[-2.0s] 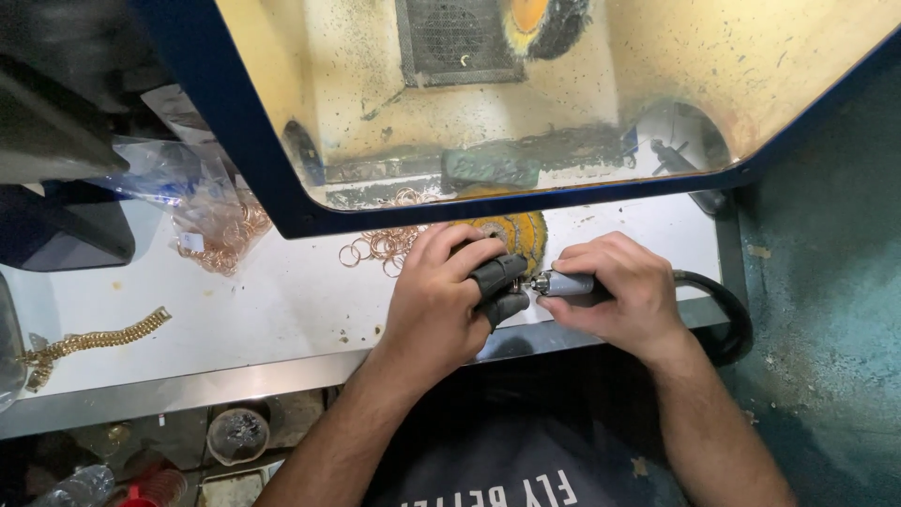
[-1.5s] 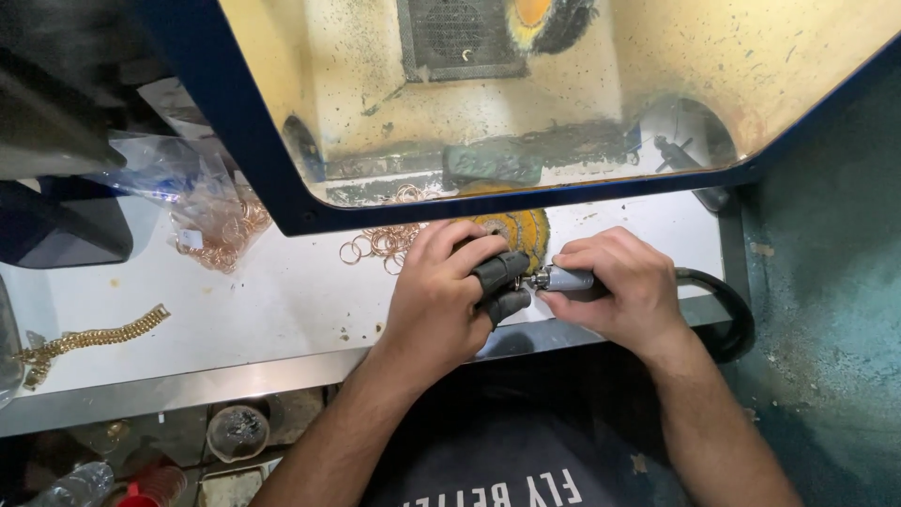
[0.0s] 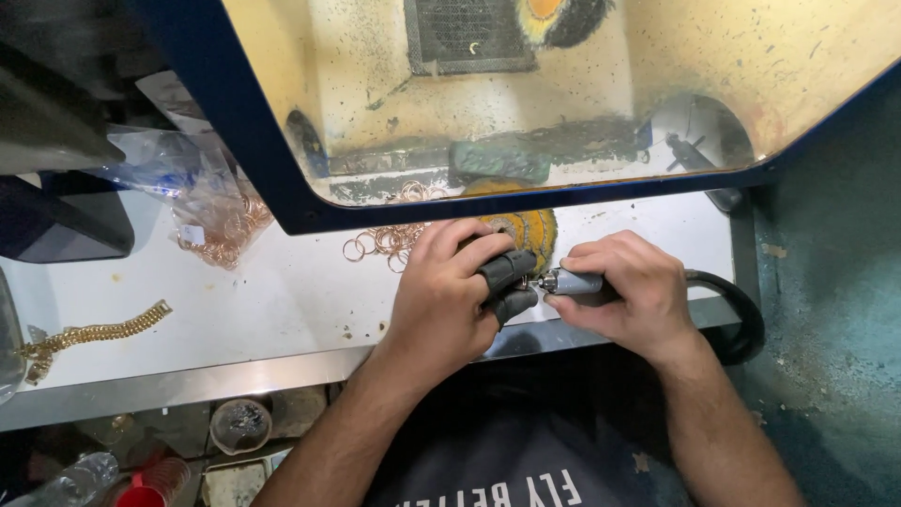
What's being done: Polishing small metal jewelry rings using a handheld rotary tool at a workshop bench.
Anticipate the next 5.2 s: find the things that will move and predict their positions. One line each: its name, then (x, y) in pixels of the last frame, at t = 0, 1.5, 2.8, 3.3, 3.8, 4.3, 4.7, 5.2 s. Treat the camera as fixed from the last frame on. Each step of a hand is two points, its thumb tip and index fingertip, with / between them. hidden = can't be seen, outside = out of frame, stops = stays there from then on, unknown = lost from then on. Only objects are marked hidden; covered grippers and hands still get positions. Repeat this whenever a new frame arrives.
left hand: (524, 289)/(509, 272) (529, 291)/(511, 271) (536, 296)/(514, 269) (532, 294)/(513, 268) (542, 298)/(513, 268) (537, 294)/(514, 269) (532, 295)/(511, 269) (525, 290)/(509, 273)

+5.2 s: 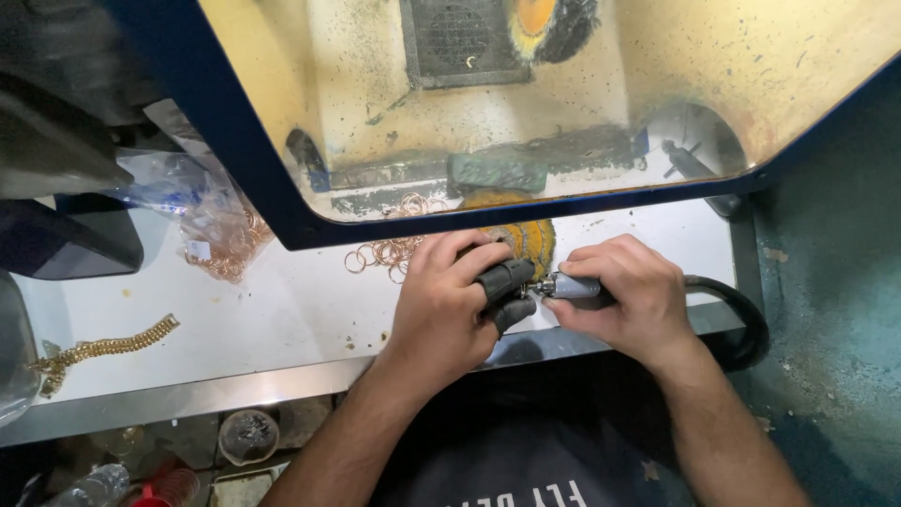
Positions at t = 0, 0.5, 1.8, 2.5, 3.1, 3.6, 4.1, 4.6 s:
gray handheld rotary tool: (581, 286) (584, 287) (647, 264) (647, 262) (652, 255) (603, 143) (626, 140) (626, 140)
black finger guard: (505, 277) (504, 277) (513, 280) (478, 289) (335, 291) (334, 327) hidden hidden
black finger guard: (512, 311) (513, 312) (515, 320) (488, 336) (368, 345) (354, 362) hidden hidden
left hand: (524, 299)/(507, 282) (531, 304)/(509, 278) (529, 310)/(517, 278) (502, 327)/(481, 290) (394, 309)/(354, 271) (353, 321)/(342, 335) (502, 391)/(504, 388) (525, 415)/(541, 415)
right hand: (547, 294)/(563, 267) (550, 295)/(564, 268) (616, 254)/(648, 242) (615, 252)/(647, 240) (620, 245)/(656, 232) (575, 142)/(595, 119) (487, 455)/(477, 410) (503, 454)/(496, 409)

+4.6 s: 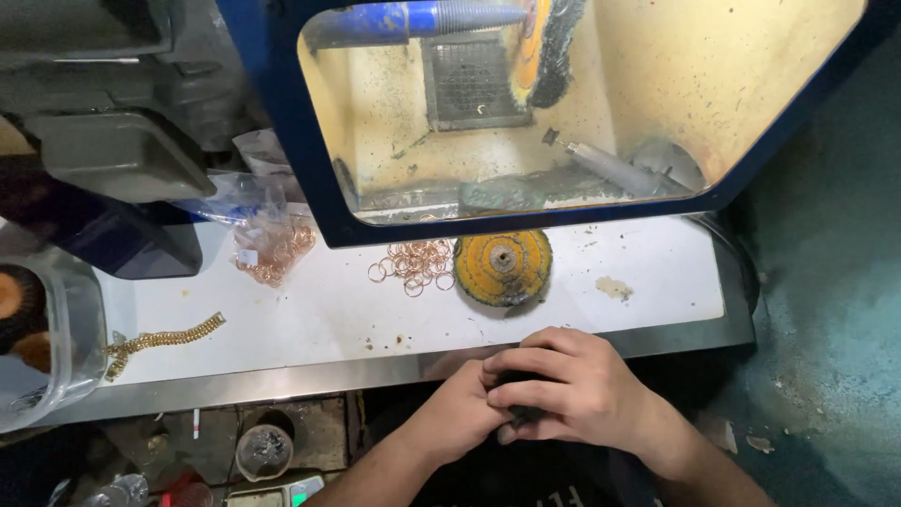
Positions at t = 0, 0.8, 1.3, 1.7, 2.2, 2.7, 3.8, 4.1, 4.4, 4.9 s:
yellow buffing wheel: (503, 263) (503, 263) (756, 250) (671, 176) (664, 170) stops
pile of copper rings: (417, 263) (417, 263) (424, 265) (431, 282) (445, 276) (429, 291) (488, 283) stops
clear plastic bag with label: (268, 245) (268, 245) (268, 245) (268, 245) (268, 245) (268, 245) (268, 245) (283, 195) (272, 221) (298, 296)
left hand: (523, 414)/(537, 411) (402, 330)/(379, 275) (451, 326)/(432, 236) (445, 317)/(452, 250) (452, 323)/(442, 245) (380, 322)/(371, 286) (323, 258)/(262, 204) (292, 203)/(272, 197) (300, 219)/(300, 213) (292, 302)/(289, 297)
right hand: (499, 435)/(493, 394) (514, 302)/(510, 296) (770, 282)/(790, 288) (683, 189)/(691, 174) (484, 286)/(463, 247) (416, 348)/(400, 266) (552, 272)/(543, 263) (566, 264)/(550, 255) (568, 264)/(553, 254) (572, 259)/(558, 251)

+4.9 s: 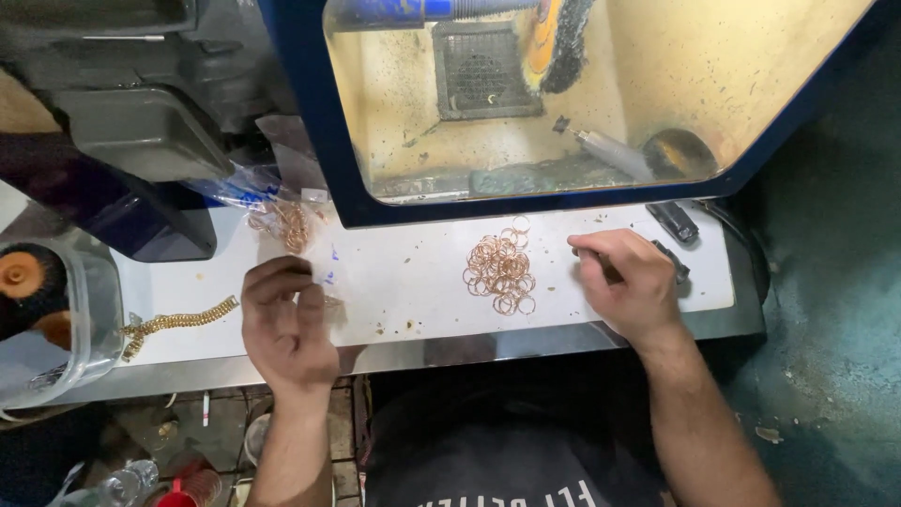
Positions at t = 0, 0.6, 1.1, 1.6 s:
clear plastic bag with label: (315, 275) (221, 241) (248, 217) hidden
left hand: (309, 281)/(306, 276) (170, 259)/(148, 252) (213, 224)/(222, 219) (328, 197)/(289, 176)

